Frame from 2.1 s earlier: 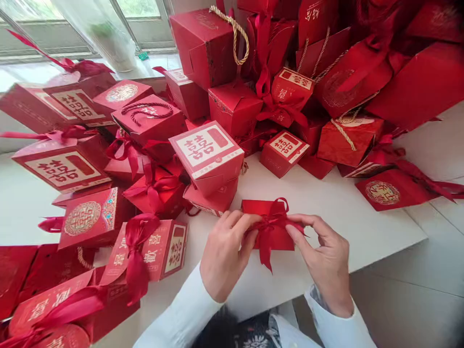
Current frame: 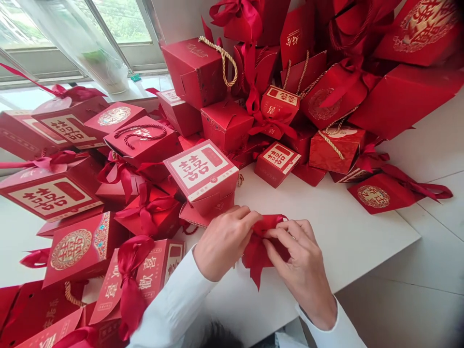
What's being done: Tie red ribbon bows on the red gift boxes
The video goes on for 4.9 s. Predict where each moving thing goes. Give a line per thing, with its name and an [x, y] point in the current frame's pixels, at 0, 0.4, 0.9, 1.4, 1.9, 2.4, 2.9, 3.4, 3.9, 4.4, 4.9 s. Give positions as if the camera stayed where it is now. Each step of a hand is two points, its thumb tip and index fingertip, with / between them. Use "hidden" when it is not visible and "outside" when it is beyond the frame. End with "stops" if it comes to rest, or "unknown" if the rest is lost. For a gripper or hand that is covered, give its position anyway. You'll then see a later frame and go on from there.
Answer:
small red gift box with ribbon bow: [264, 240] [262, 239] [260, 237] [262, 239] [272, 240] [273, 240] [275, 240] [270, 238] [264, 239] stops
left hand: [247, 226]/[259, 226] [238, 232]/[240, 239] [239, 217]/[249, 216] [242, 222]/[251, 213] [265, 248]/[275, 239] [265, 236]/[270, 245] [264, 236]/[270, 243] [260, 232]/[269, 238] [236, 233]/[243, 235] [235, 224]/[250, 227] [242, 221]/[252, 227]
right hand: [272, 237]/[264, 237] [271, 237]/[261, 234] [272, 237]/[265, 237] [272, 239]/[266, 233] [285, 227]/[283, 221] [294, 228]/[289, 229] [285, 254]/[286, 246] [277, 258]/[278, 263] [276, 251]/[269, 236] [281, 251]/[273, 250] [278, 251]/[271, 248]

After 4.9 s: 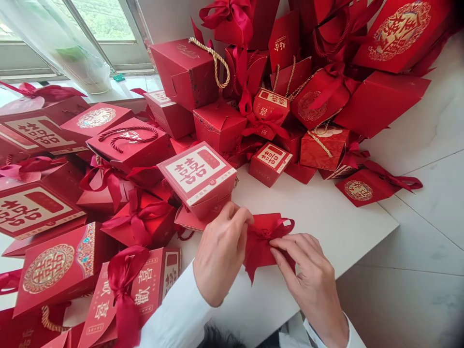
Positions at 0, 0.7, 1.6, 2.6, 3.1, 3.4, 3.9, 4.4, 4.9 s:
small red gift box with ribbon bow: [264, 239] [271, 237] [269, 240] [271, 240] [265, 241] [291, 245] [294, 261] [289, 241] [285, 236]
left hand: [242, 222]/[252, 228] [264, 237]/[268, 246] [235, 241]/[245, 237] [241, 233]/[252, 232] [234, 223]/[252, 208] [264, 230]/[270, 220] [282, 245]/[277, 224] [255, 231]/[265, 217] [267, 252]/[272, 213]
right hand: [278, 249]/[272, 247] [294, 250]/[296, 255] [293, 233]/[287, 209] [294, 235]/[284, 223] [273, 257]/[274, 200] [316, 270]/[325, 191] [313, 289]/[305, 217] [293, 256]/[282, 215] [311, 245]/[315, 217]

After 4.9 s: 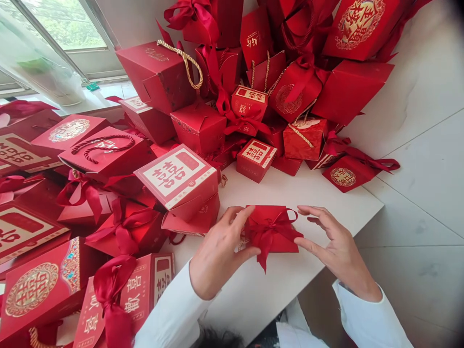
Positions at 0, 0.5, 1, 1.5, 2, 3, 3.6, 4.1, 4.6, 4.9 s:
left hand: [254, 247]/[257, 209] [261, 229]/[256, 220] [259, 220]/[254, 221] [255, 213]/[255, 219] [253, 216]/[256, 218] [252, 218]/[258, 219] [254, 211]/[257, 219] stops
right hand: [296, 235]/[299, 208] [296, 241]/[294, 242] [303, 242]/[305, 247] [301, 242]/[306, 243] [307, 240]/[312, 238] [298, 237]/[304, 230] [300, 236]/[301, 228] [300, 236]/[304, 227] [304, 237]/[308, 229] [319, 230]/[322, 226]

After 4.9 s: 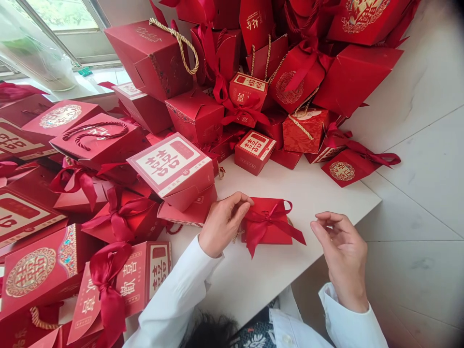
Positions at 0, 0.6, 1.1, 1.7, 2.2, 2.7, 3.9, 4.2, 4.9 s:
left hand: [249, 204]/[251, 212] [245, 203]/[246, 198] [250, 248]/[244, 263] [251, 250]/[250, 272] [249, 251]/[248, 275] [247, 254]/[244, 278] [262, 215]/[267, 219] stops
right hand: [313, 223]/[316, 219] [301, 222]/[300, 223] [270, 220]/[263, 213] [269, 217]/[263, 217] [269, 216]/[263, 218] [268, 216]/[262, 217] [290, 212]/[286, 217] [292, 214]/[288, 221] [293, 215]/[288, 221]

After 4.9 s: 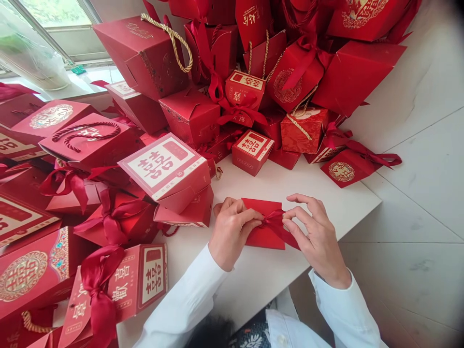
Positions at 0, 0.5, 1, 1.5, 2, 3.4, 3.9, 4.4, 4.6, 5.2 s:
left hand: [257, 216]/[264, 220] [248, 226]/[244, 215] [245, 218]/[242, 222] [249, 201]/[247, 201] [248, 196]/[251, 196] [251, 207]/[251, 210] [254, 201]/[249, 194] [255, 202]/[252, 197] [256, 203]/[251, 195] [248, 209]/[243, 197]
right hand: [290, 218]/[285, 225] [292, 221]/[286, 211] [293, 225]/[284, 221] [264, 242]/[247, 248] [270, 248]/[251, 250] [276, 246]/[273, 261] [271, 256]/[265, 256] [274, 266]/[261, 273] [271, 268]/[258, 274] [291, 228]/[290, 216]

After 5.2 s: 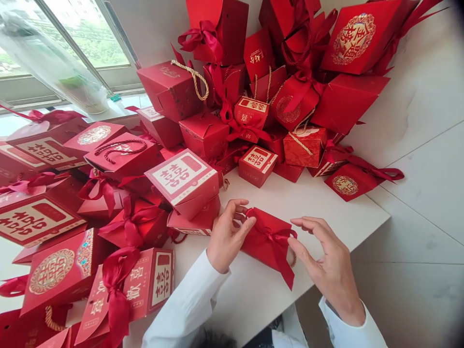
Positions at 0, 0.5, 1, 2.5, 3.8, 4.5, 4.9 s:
left hand: [254, 217]/[249, 206] [250, 225]/[248, 210] [243, 249]/[250, 251] [243, 255]/[250, 262] [262, 244]/[272, 240] [262, 245]/[274, 240] [258, 239]/[270, 228]
right hand: [294, 236]/[293, 225] [285, 239]/[278, 227] [285, 233]/[282, 237] [254, 219]/[256, 220] [284, 235]/[296, 244] stops

